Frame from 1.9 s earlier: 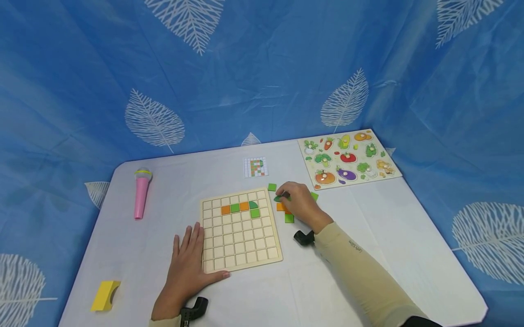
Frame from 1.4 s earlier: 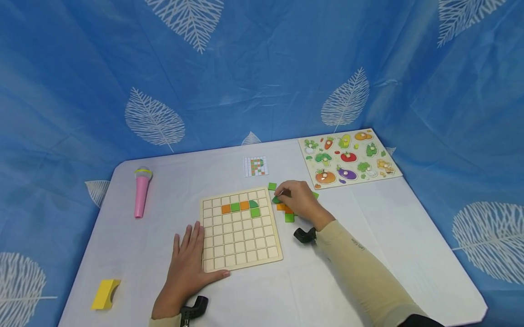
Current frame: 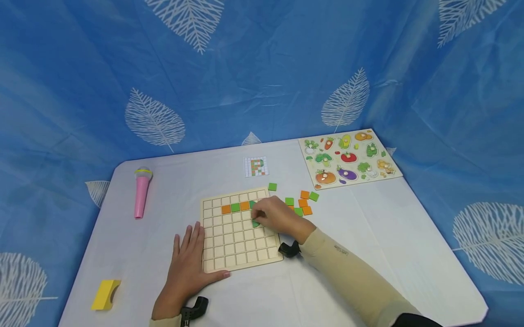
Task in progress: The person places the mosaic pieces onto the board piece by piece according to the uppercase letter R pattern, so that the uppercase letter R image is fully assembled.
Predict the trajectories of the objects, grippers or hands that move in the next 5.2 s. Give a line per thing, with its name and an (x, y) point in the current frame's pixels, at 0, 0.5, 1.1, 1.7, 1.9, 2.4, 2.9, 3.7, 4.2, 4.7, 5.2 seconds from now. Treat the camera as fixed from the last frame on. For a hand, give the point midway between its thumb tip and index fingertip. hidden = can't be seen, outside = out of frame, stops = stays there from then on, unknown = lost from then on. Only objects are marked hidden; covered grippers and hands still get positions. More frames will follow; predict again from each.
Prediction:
right hand: (255, 221) (260, 220) (268, 212) (275, 204) (278, 203) (285, 199) (289, 197) (280, 208) stops

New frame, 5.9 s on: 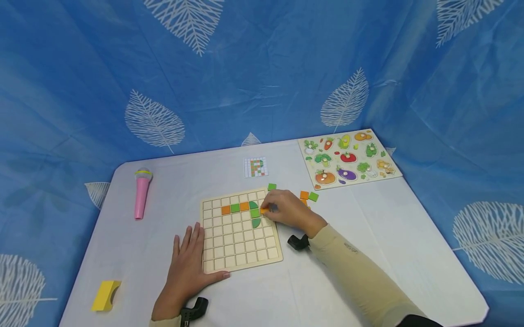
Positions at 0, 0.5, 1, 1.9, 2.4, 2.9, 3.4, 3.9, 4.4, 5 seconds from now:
orange square mosaic tile: (264, 211) (247, 224) stops
right hand: (264, 213) (246, 226) (246, 228) (256, 218) (272, 205) (289, 201) (291, 207) stops

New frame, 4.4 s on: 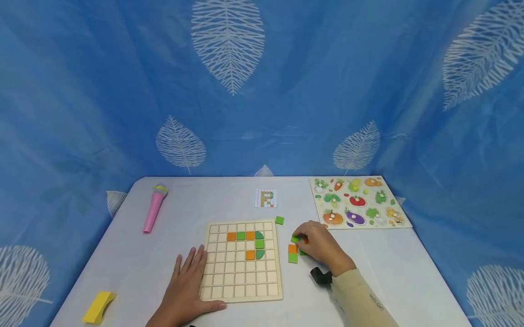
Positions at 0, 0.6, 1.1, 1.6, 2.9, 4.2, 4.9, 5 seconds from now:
green square mosaic tile: (295, 239) (295, 238) (294, 237) (262, 246) (241, 256) stops
right hand: (296, 241) (296, 240) (296, 238) (263, 247) (241, 257) (266, 242) (298, 232) (300, 231)

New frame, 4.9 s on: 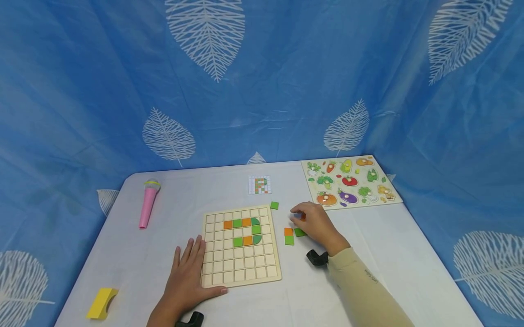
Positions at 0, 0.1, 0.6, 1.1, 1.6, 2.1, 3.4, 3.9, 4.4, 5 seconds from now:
orange square mosaic tile: (305, 215) (305, 215) (305, 215) (305, 215) (305, 215) (305, 215) (294, 215) (287, 217) (272, 222) (243, 239)
right hand: (292, 217) (294, 216) (302, 215) (308, 214) (310, 215) (307, 217) (295, 217) (288, 219) (273, 224) (243, 241)

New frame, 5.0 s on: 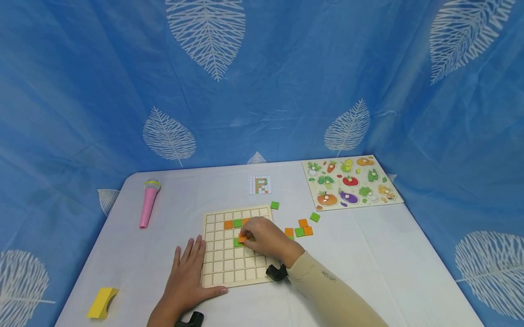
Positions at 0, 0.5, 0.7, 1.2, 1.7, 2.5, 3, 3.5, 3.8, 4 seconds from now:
orange square mosaic tile: (243, 239) (232, 243) stops
right hand: (243, 241) (233, 245) stops

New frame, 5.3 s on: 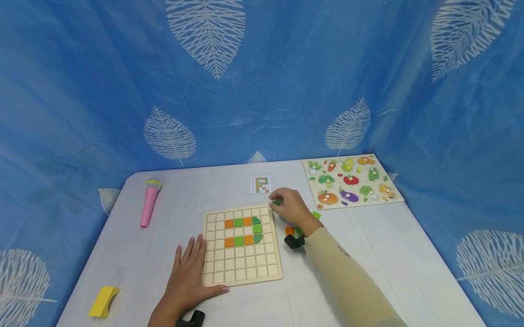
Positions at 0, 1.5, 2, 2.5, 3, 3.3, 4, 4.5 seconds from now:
green square mosaic tile: (276, 203) (275, 204) (275, 203) (275, 202) (275, 202) (275, 202) (273, 201) (260, 206)
right hand: (271, 203) (276, 203) (276, 202) (276, 202) (276, 202) (276, 202) (274, 201) (260, 206)

